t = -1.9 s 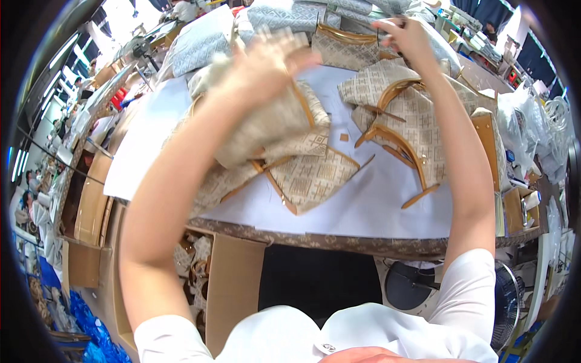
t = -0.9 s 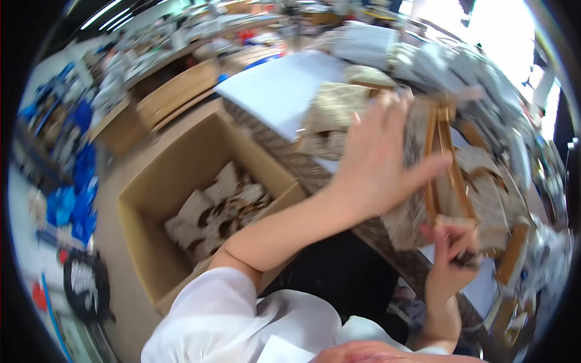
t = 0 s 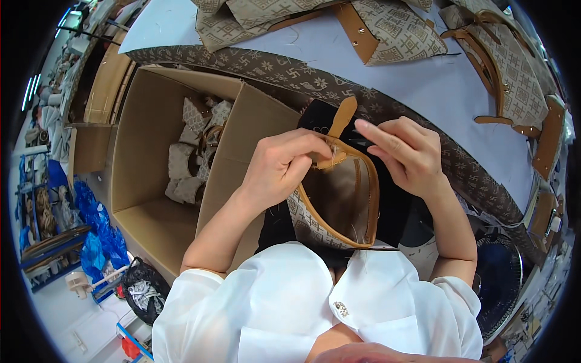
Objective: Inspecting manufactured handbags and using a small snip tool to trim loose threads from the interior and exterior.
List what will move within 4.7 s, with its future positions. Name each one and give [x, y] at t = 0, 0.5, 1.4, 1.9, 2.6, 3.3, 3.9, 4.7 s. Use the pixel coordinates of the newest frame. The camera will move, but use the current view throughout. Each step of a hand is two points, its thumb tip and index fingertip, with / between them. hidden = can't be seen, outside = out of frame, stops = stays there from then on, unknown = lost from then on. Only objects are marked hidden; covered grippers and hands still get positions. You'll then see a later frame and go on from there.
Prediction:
small black thread snips: [370, 143] [359, 136] [371, 142] [366, 135] [344, 152] [377, 161] [405, 170] [366, 179]
beige patterned handbag with tan trim: [331, 200] [335, 193] [338, 195] [337, 195] [339, 188] [319, 165] [308, 210] [300, 214]
left hand: [308, 152]/[323, 151] [316, 146]/[325, 150] [325, 146]/[328, 151] [326, 145]/[326, 151] [308, 141]/[308, 125] [276, 143]/[272, 127] [313, 171]/[331, 160] [321, 165]/[333, 157]
right hand: [373, 148]/[359, 123] [372, 153]/[343, 138] [376, 154]/[351, 143] [367, 149]/[345, 136] [330, 155]/[339, 149] [359, 176]/[352, 182] [394, 167]/[378, 164] [368, 188]/[347, 176]

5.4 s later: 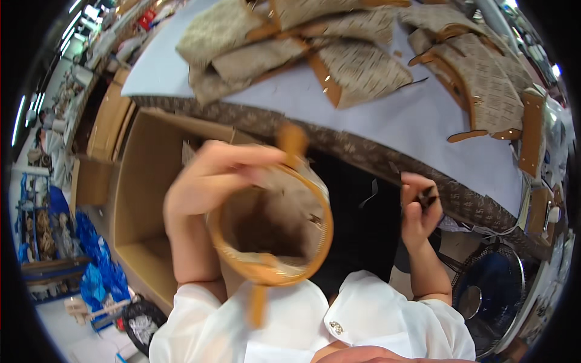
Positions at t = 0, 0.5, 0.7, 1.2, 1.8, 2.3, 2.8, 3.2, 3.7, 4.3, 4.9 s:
small black thread snips: [427, 197] [520, 109] [534, 130] [474, 157] [363, 197] [353, 186] [362, 183] [359, 190] [393, 167] [389, 202] [384, 231]
beige patterned handbag with tan trim: [271, 218] outside outside stops
beige patterned handbag with tan trim: [481, 89] [477, 87] [481, 91] [344, 203] [308, 238] [316, 241] [318, 241] [318, 242] [309, 225] [309, 215] [309, 244]
left hand: [251, 183]/[279, 160] outside outside [342, 146]/[326, 71] [292, 201]/[309, 188] [313, 202]/[320, 206] [315, 203]/[325, 206] [314, 205]/[325, 207] [294, 192]/[301, 192] [247, 209]/[256, 189] [323, 203]/[346, 188]
right hand: [406, 193]/[411, 175] [510, 99]/[516, 117] [522, 111]/[525, 133] [380, 214]/[386, 232] [337, 204]/[337, 195] [361, 198]/[334, 180] [369, 200]/[338, 186] [373, 205]/[343, 195] [392, 174]/[379, 158] [349, 243]/[333, 242] [374, 233]/[355, 241]

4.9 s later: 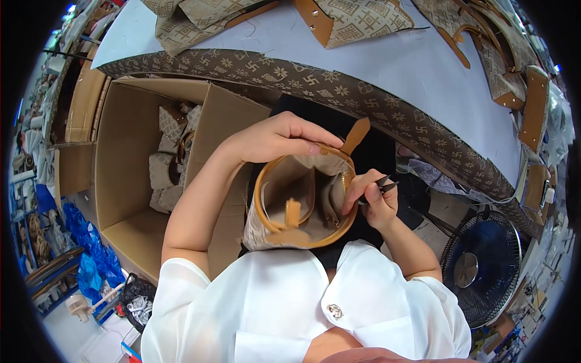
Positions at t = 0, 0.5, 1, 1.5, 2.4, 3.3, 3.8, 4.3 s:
small black thread snips: [385, 185] [340, 168] [335, 168] [348, 161] [418, 124] hidden hidden hidden
beige patterned handbag with tan trim: [300, 200] [274, 212] [274, 212] [274, 211] [279, 155] hidden hidden hidden
beige patterned handbag with tan trim: hidden hidden hidden hidden hidden [501, 14] [316, 176] [322, 191]
left hand: [315, 152]/[341, 136] [300, 150]/[334, 118] [301, 152]/[335, 122] [302, 151]/[331, 120] [226, 78]/[258, 35] unknown
right hand: [374, 187]/[352, 196] [351, 176]/[333, 151] [342, 175]/[332, 157] [352, 173]/[329, 158] [399, 128]/[405, 93] unknown

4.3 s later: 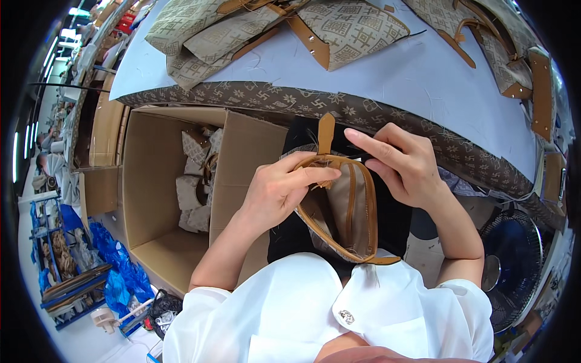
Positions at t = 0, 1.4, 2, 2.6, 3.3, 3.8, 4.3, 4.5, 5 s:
small black thread snips: hidden [338, 155] [336, 156] hidden hidden [396, 180] [368, 171] [369, 174] [372, 177]
beige patterned handbag with tan trim: [338, 209] [341, 204] [341, 205] [343, 203] [303, 169] [324, 205] [315, 219] stops
left hand: [308, 177]/[328, 162] [311, 171]/[329, 169] [312, 171]/[329, 171] [319, 176]/[332, 174] [230, 174]/[208, 141] [338, 155]/[366, 141] [323, 167]/[342, 155] [330, 166]/[345, 153] [329, 165]/[345, 154]
right hand: [363, 166]/[350, 136] [361, 166]/[342, 147] [363, 165]/[342, 147] [362, 159]/[338, 145] [342, 204]/[327, 186] [387, 181]/[365, 185] [368, 185]/[354, 163] [374, 185]/[351, 168] [379, 187]/[352, 174]

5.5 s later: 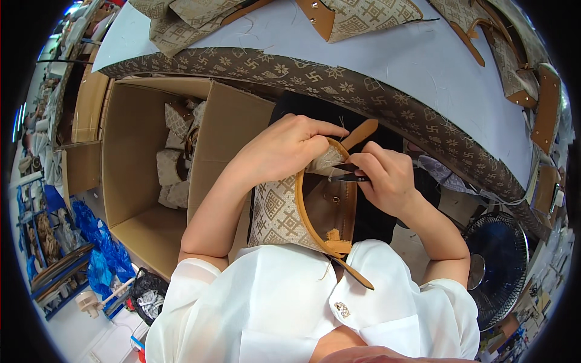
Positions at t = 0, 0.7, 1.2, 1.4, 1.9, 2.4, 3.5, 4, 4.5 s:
small black thread snips: [350, 173] [359, 163] [346, 183] [382, 173] [353, 175] [349, 175] [358, 141] [381, 165] [349, 162]
left hand: [319, 144]/[340, 134] [321, 141]/[340, 130] [321, 143]/[344, 133] [311, 141]/[336, 130] [336, 153]/[338, 142] [335, 152]/[331, 140] [317, 146]/[326, 139] [336, 150]/[339, 144] [341, 154]/[337, 153]
right hand: [352, 167]/[350, 156] [342, 165]/[345, 144] [351, 166]/[347, 163] [356, 172]/[358, 165] [362, 183]/[350, 163] [358, 179]/[341, 159] [333, 153]/[339, 150] [358, 154]/[355, 134] [353, 171]/[350, 153]

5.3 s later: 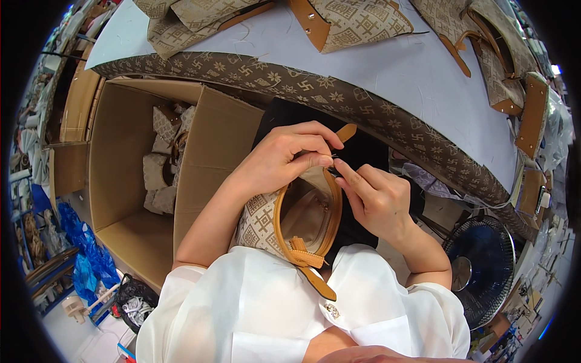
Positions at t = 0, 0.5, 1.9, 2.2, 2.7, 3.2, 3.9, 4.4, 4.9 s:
small black thread snips: [337, 169] [351, 169] hidden [400, 192] [542, 228] [557, 147] [345, 135] [347, 142] [349, 140]
beige patterned handbag with tan trim: [289, 214] [285, 208] [436, 24] stops
beige patterned handbag with tan trim: [501, 36] [501, 36] hidden [397, 212] [289, 179] [326, 187] [314, 199] stops
beige handbag with studded tan base: [533, 115] [533, 115] [533, 115] [533, 115] [540, 181] [531, 113] stops
left hand: [327, 161]/[325, 163] [313, 152]/[314, 152] outside [378, 181]/[389, 92] [256, 149]/[259, 120] [284, 130]/[297, 112] [284, 150]/[310, 145] [288, 154]/[304, 157] [304, 155]/[311, 159]

